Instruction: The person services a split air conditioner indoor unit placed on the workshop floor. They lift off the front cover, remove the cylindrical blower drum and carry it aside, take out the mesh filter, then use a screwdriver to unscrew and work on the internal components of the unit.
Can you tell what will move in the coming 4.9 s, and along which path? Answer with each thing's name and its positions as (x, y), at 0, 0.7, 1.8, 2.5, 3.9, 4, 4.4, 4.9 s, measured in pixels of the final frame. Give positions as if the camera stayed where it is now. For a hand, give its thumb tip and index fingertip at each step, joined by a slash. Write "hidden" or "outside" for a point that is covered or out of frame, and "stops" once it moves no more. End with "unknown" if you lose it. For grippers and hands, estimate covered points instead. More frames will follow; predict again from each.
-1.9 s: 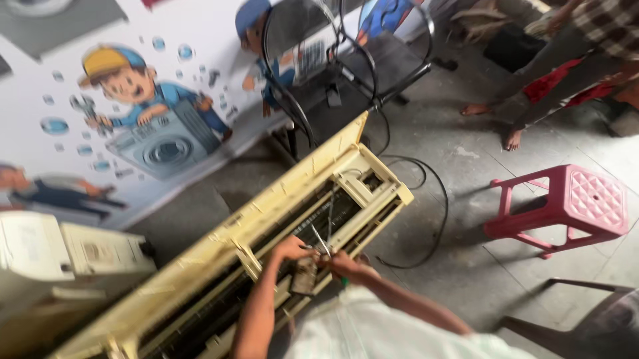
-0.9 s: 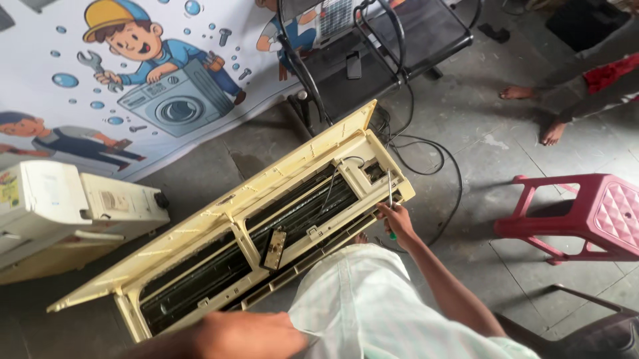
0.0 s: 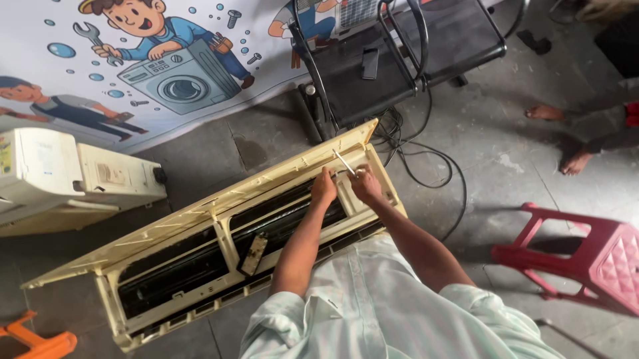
green-handled screwdriver: (351, 172) (356, 170) (359, 170) (376, 183) (398, 185) (397, 185) (400, 185) (411, 201)
small display circuit module with black cable: (255, 254) (255, 254) (255, 254) (255, 254) (255, 254) (255, 254) (255, 254) (265, 244)
left hand: (338, 171)/(331, 166) (337, 173)/(337, 164) (338, 172)/(344, 160) (371, 184)/(369, 191) (362, 182)/(360, 181) (367, 185)/(363, 182) (373, 209)/(365, 197) (277, 246)/(257, 231)
right hand: (344, 170)/(349, 169) (348, 171)/(350, 168) (348, 172)/(350, 167) (371, 187)/(369, 184) (387, 184)/(383, 182) (388, 184)/(383, 182) (390, 190)/(387, 186) (402, 192)/(397, 189)

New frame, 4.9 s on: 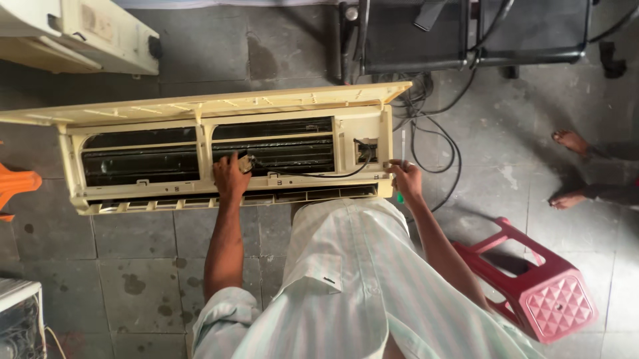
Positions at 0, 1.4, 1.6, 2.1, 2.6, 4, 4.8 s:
green-handled screwdriver: (397, 179) (375, 159) (330, 169) (241, 212) (222, 190) (225, 231) (237, 218)
small display circuit module with black cable: (240, 166) (372, 141) stops
left hand: (251, 172)/(236, 150) (303, 168)/(294, 147) (253, 181)/(240, 163) (175, 202)/(157, 192) (176, 216)/(166, 208) (180, 208)/(181, 206) (188, 218)/(192, 212)
right hand: (393, 168)/(390, 163) (366, 171)/(368, 156) (327, 183)/(325, 165) (244, 227)/(245, 212) (227, 203)/(226, 189) (215, 237)/(222, 241) (229, 206)/(233, 220)

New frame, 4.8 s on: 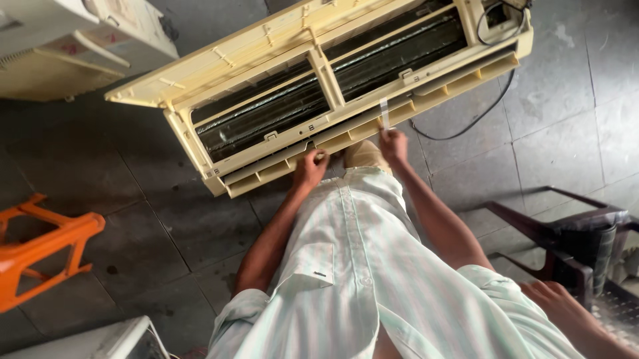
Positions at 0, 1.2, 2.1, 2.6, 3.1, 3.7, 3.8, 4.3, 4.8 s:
green-handled screwdriver: (386, 130) (428, 85) (420, 98) (432, 108) (437, 113) (434, 104) (436, 103) (440, 96) (437, 101)
long cream louver flap: (369, 127) (372, 124) (369, 143) (367, 136) (368, 136) (371, 124) (370, 123) (365, 124) (371, 124)
left hand: (331, 153)/(327, 150) (398, 101)/(392, 101) (405, 120)/(401, 116) (410, 121)/(405, 112) (400, 117)/(399, 113) (325, 143)/(324, 139) (309, 148)/(307, 146) (229, 173)/(221, 184) (232, 174)/(222, 181)
right hand: (376, 119)/(379, 136) (414, 97)/(429, 88) (412, 102)/(418, 95) (432, 122)/(430, 107) (432, 117)/(435, 109) (431, 108)/(440, 104) (431, 107)/(442, 103) (432, 102)/(440, 96) (426, 106)/(434, 97)

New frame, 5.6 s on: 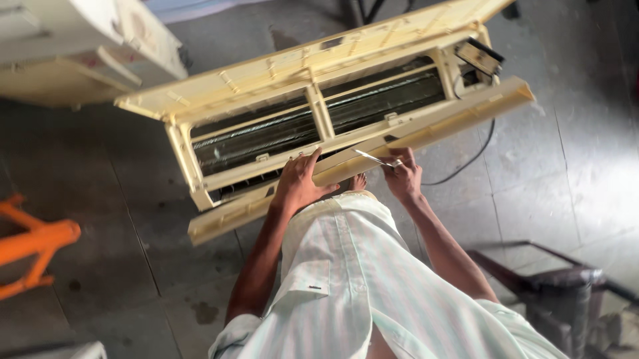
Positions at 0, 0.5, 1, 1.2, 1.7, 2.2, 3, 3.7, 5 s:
green-handled screwdriver: (383, 164) (412, 177) (487, 231) (509, 254) (559, 278) (574, 299) (552, 346) (523, 345) (571, 294)
long cream louver flap: (364, 158) (367, 173) (492, 198) (532, 228) (558, 256) (592, 288) (581, 307) (585, 316) (577, 296)
left hand: (334, 189)/(316, 153) (367, 194)/(356, 159) (483, 219)/(486, 185) (520, 233)/(530, 214) (562, 245)/(575, 233) (592, 273)/(600, 264) (582, 316)/(584, 303) (576, 291)/(580, 287) (546, 246)/(559, 231)
right hand: (385, 165)/(382, 161) (414, 181)/(418, 173) (484, 230)/(487, 228) (509, 244)/(507, 239) (576, 274)/(568, 274) (585, 293)/(577, 291) (559, 339)/(552, 336) (531, 339)/(523, 335) (571, 292)/(566, 286)

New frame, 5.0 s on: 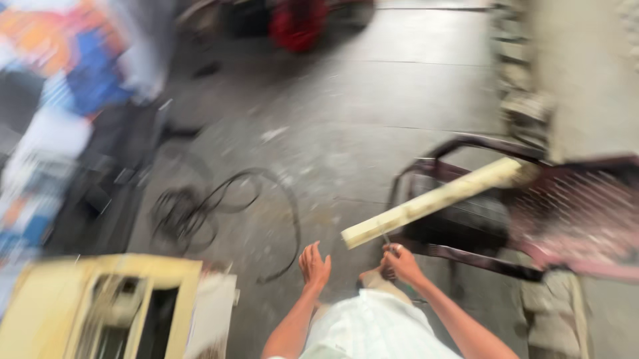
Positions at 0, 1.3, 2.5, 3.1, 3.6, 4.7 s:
green-handled screwdriver: (389, 249) outside outside outside (121, 301) (125, 326)
small display circuit module with black cable: (103, 299) (103, 299) (103, 299) (103, 299) (102, 291) outside
left hand: (330, 254)/(318, 238) outside outside outside outside outside
right hand: (385, 252)/(383, 247) outside outside outside (114, 319)/(118, 301) (125, 327)/(125, 323)

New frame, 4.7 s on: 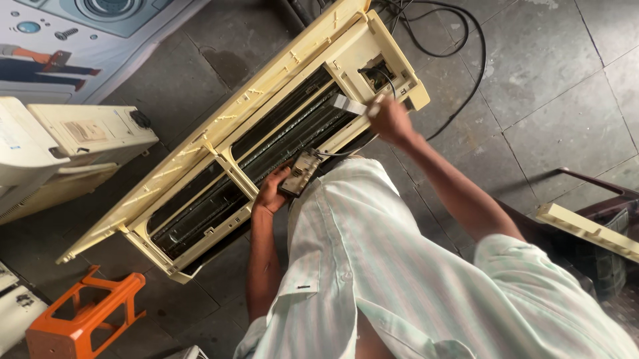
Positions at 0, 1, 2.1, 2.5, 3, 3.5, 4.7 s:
green-handled screwdriver: (364, 110) (393, 108) (418, 148) (424, 130) (420, 120) (417, 118) hidden
small display circuit module with black cable: (301, 174) (283, 161) stops
left hand: (287, 168)/(295, 160) (267, 168)/(263, 164) (403, 134)/(407, 134) (413, 105)/(420, 105) (415, 105)/(418, 101) (416, 107)/(417, 104) (415, 99)/(406, 105)
right hand: (367, 111)/(365, 106) (389, 108)/(388, 106) (419, 154)/(421, 147) (425, 137)/(423, 129) (427, 132)/(422, 130) (426, 127)/(425, 126) (400, 111)/(401, 114)

